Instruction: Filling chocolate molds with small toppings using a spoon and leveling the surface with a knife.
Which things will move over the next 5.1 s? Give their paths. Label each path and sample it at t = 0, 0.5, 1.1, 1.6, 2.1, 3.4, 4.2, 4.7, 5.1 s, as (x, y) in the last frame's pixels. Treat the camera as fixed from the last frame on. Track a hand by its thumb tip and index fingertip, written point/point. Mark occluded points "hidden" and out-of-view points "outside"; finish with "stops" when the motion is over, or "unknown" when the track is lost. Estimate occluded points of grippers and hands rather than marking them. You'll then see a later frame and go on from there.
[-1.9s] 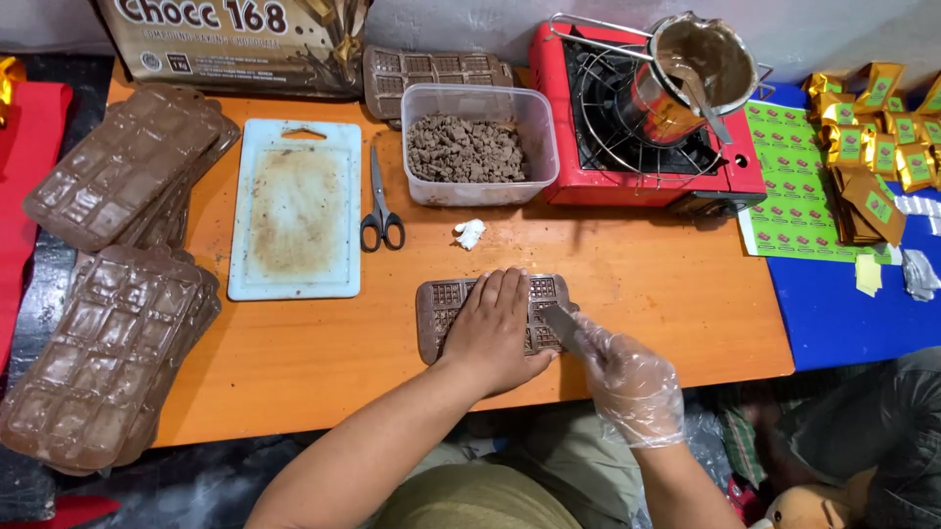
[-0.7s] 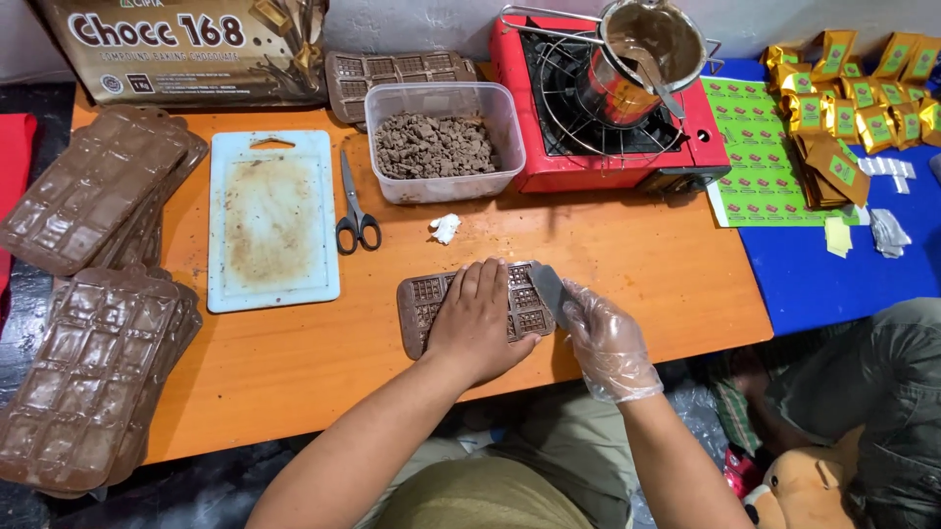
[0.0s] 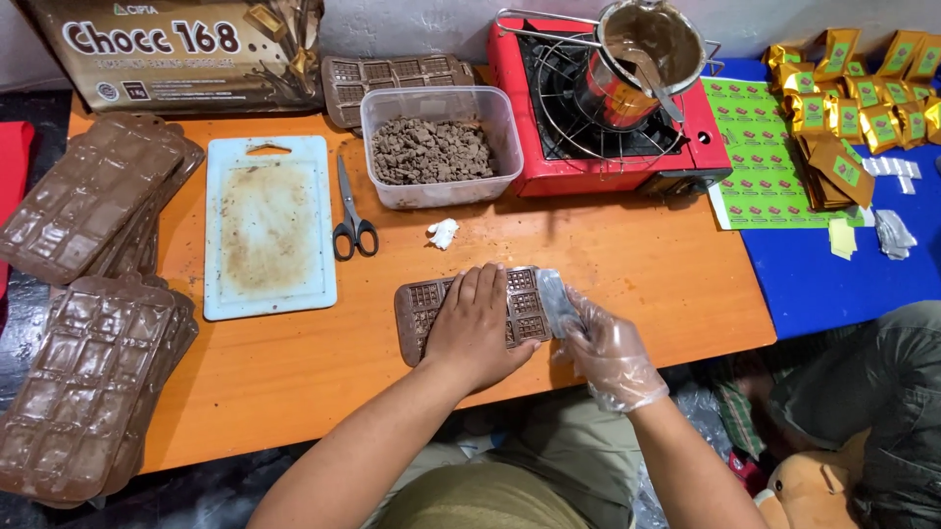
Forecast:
white-handled kitchen knife: (560, 312) (559, 320) (558, 328) (555, 329) (600, 309) (533, 322) (476, 173) (493, 163) (517, 227)
left hand: (534, 351)/(499, 275) (534, 351)/(498, 275) (533, 352)/(499, 276) (536, 352)/(500, 276) (536, 368)/(505, 278) (452, 362)/(399, 306) (425, 190)/(394, 187) (423, 181)/(392, 207) (426, 189)/(396, 202)
right hand: (555, 325)/(562, 299) (558, 334)/(566, 301) (548, 351)/(557, 314) (557, 347)/(564, 308) (603, 323)/(619, 287) (542, 345)/(550, 301) (519, 191)/(515, 191) (494, 183)/(511, 136) (521, 247)/(520, 202)

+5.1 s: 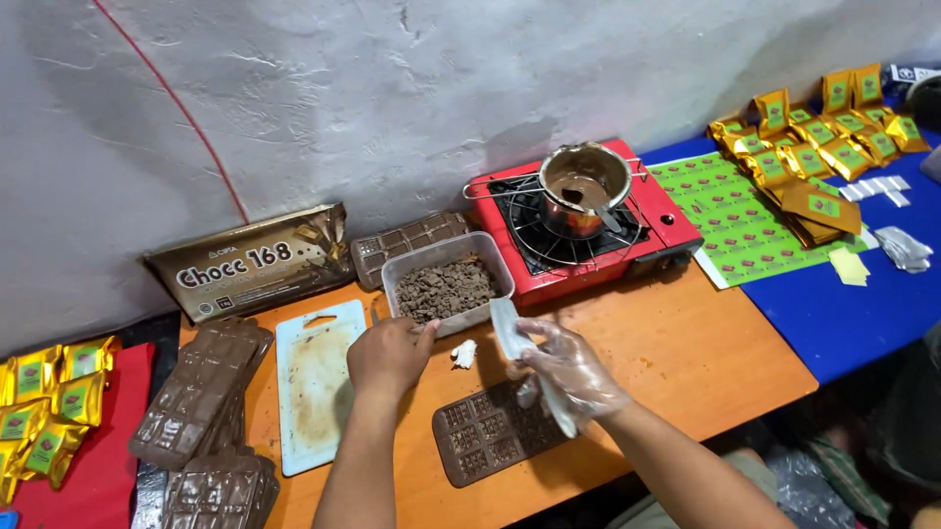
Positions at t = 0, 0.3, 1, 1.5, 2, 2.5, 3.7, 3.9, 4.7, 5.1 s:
white-handled kitchen knife: (515, 344) (529, 325) (510, 314) (487, 318) (505, 313) (440, 292) (430, 293) (426, 292) (450, 276) (432, 276)
left hand: (436, 330)/(416, 344) (416, 304)/(414, 304) (432, 275)/(432, 293) (392, 280)/(394, 304) (361, 324)/(365, 312) (394, 326)/(376, 313) (404, 342)/(383, 322) stops
right hand: (520, 361)/(513, 322) (517, 361)/(516, 318) (523, 351)/(516, 307) (498, 340)/(495, 301) (528, 336)/(546, 331) (470, 316)/(466, 295) (447, 299)/(445, 279) (431, 287)/(449, 282) (479, 283)/(477, 263) (444, 289)/(449, 267)

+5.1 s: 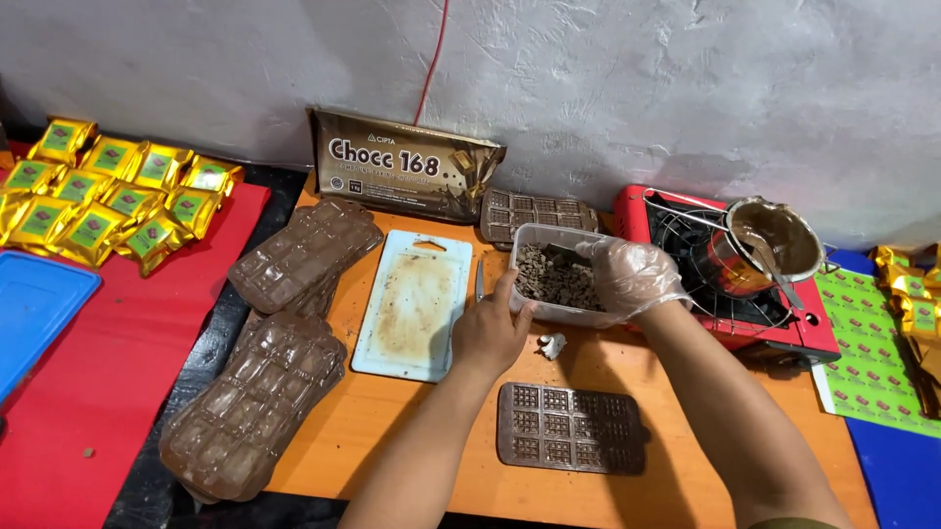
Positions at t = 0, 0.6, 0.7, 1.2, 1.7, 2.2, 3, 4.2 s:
white-handled kitchen knife: (570, 257) (572, 265) (572, 265) (588, 266) (574, 269) (572, 274) (565, 263) (553, 259)
right hand: (578, 275)/(589, 257) (589, 280)/(602, 263) (581, 285)/(598, 269) (590, 304)/(614, 272) (589, 290)/(600, 290) (586, 294)/(597, 280) (565, 265)/(577, 265) (556, 266)/(563, 263)

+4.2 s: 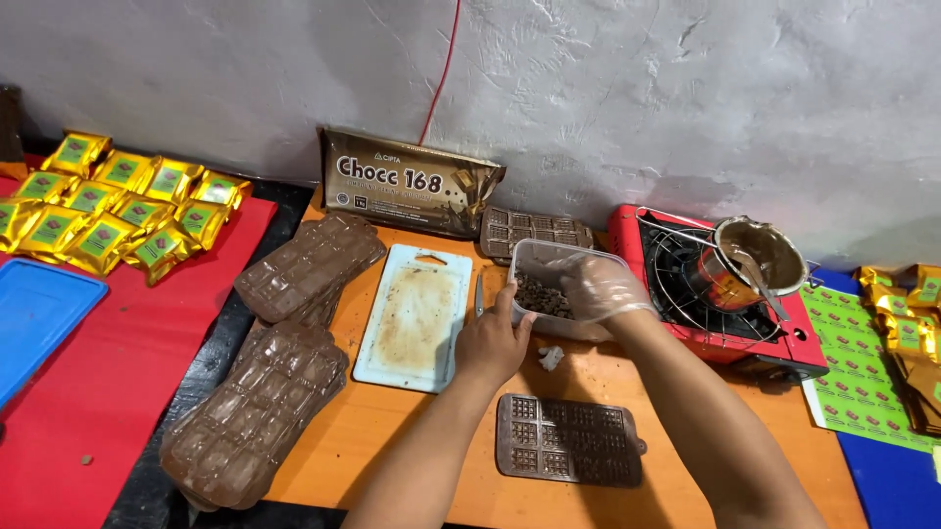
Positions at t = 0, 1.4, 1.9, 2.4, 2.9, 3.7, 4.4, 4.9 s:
white-handled kitchen knife: (550, 273) (610, 284) (594, 283) (565, 282) (584, 302) (636, 301) (707, 476) (687, 438)
left hand: (533, 317)/(513, 288) (531, 314)/(512, 287) (530, 314)/(512, 288) (531, 314)/(513, 287) (534, 315)/(515, 287) (537, 321)/(527, 311) (532, 321)/(516, 289) (502, 421)/(493, 406)
right hand: (554, 280)/(560, 277) (619, 301)/(631, 295) (615, 292)/(627, 289) (589, 291)/(590, 283) (593, 304)/(589, 273) (663, 345)/(656, 323) (706, 494)/(699, 478) (695, 463)/(691, 444)

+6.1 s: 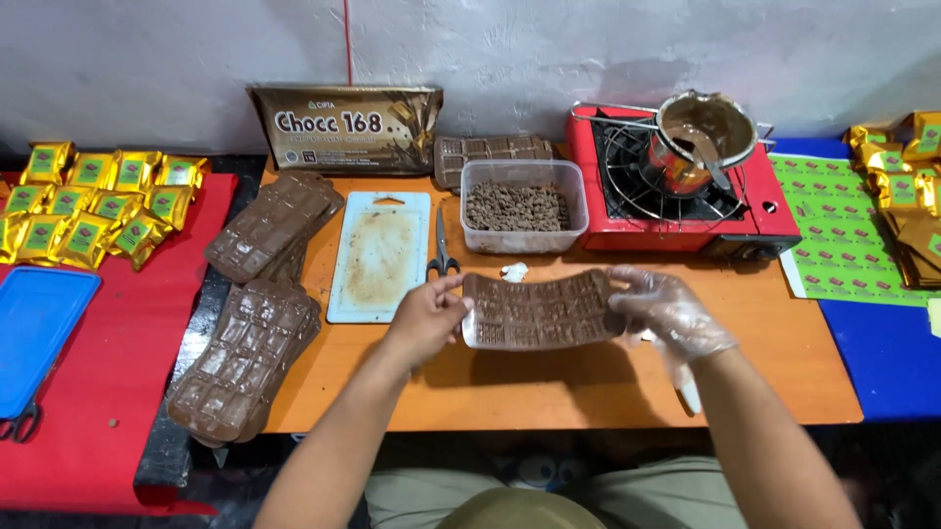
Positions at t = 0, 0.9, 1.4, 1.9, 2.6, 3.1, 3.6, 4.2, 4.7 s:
white-handled kitchen knife: (669, 360) (669, 360) (669, 360) (669, 360) (669, 360) (643, 326) (567, 360) (482, 352) (467, 345)
brown silicone waffle-pattern chocolate mold: (540, 312) (522, 203) (532, 175) (525, 220) (541, 339) (535, 347) (532, 344) stops
left hand: (465, 308)/(457, 282) (451, 180)/(452, 186) (448, 161)/(445, 171) (455, 196)/(453, 202) (465, 334)/(462, 321) (491, 395)/(456, 336) (489, 390)/(468, 327) (485, 383)/(470, 337) (485, 384)/(469, 337)
right hand: (604, 304)/(597, 273) (588, 203)/(585, 211) (604, 185)/(610, 202) (588, 224)/(602, 235) (614, 339)/(612, 323) (659, 355)/(666, 352) (622, 377)/(613, 368) (527, 353)/(524, 344) (513, 332)/(520, 335)

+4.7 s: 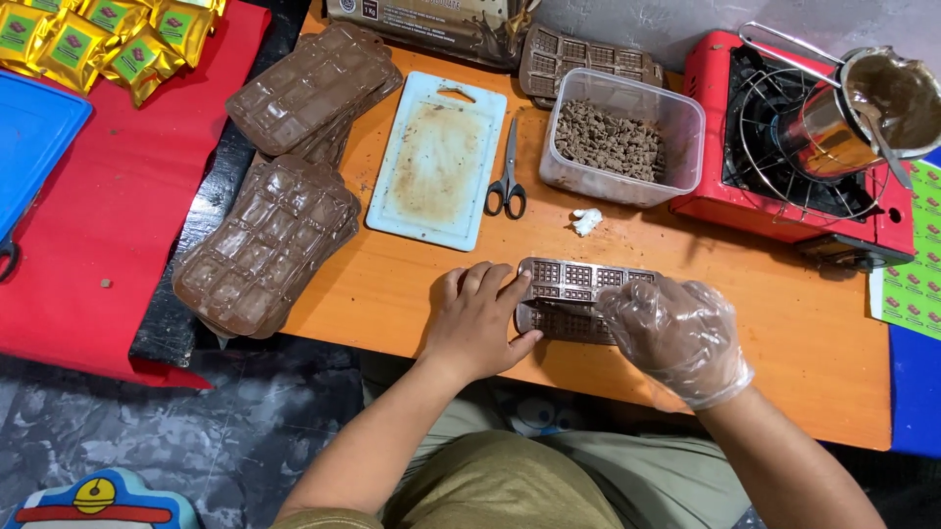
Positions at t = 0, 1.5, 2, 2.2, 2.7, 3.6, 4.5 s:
white-handled kitchen knife: (576, 310) (615, 324) (611, 324) (613, 331) (630, 330) (588, 304) (583, 282)
right hand: (603, 296)/(615, 302) (649, 325)/(656, 330) (653, 325)/(662, 328) (631, 323)/(642, 326) (634, 345)/(651, 355) (607, 309)/(625, 314) (617, 284)/(639, 295)

